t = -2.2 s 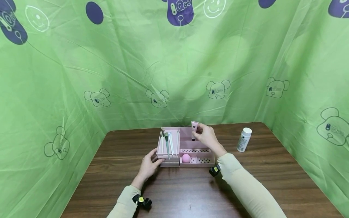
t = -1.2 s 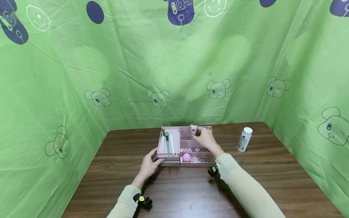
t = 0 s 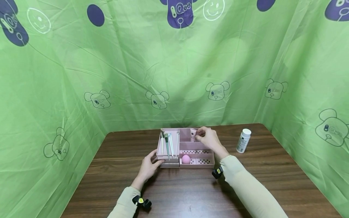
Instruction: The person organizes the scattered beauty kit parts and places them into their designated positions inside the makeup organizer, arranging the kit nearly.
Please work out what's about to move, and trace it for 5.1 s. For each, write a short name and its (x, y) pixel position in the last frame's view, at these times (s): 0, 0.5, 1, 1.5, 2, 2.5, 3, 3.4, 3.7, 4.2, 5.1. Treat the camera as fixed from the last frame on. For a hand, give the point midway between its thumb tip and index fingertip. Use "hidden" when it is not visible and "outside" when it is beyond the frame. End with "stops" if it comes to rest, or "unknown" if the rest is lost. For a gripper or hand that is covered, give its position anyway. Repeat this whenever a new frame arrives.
right hand: (196, 135) (202, 131) (210, 128) (217, 126) (226, 124) (232, 124) (238, 125) (242, 125) (244, 125) (246, 128) (246, 135)

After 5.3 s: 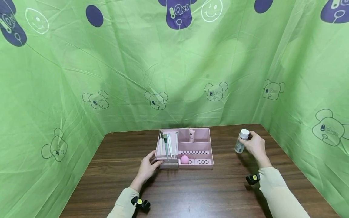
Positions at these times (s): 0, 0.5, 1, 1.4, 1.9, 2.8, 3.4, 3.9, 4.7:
white-capped bottle: (242, 141) (238, 137) (230, 130) (225, 127) (218, 126) (211, 127) (209, 130) (207, 131) (205, 132)
right hand: (244, 136) (240, 133) (232, 125) (226, 123) (219, 121) (211, 123) (208, 125) (206, 128) (204, 131)

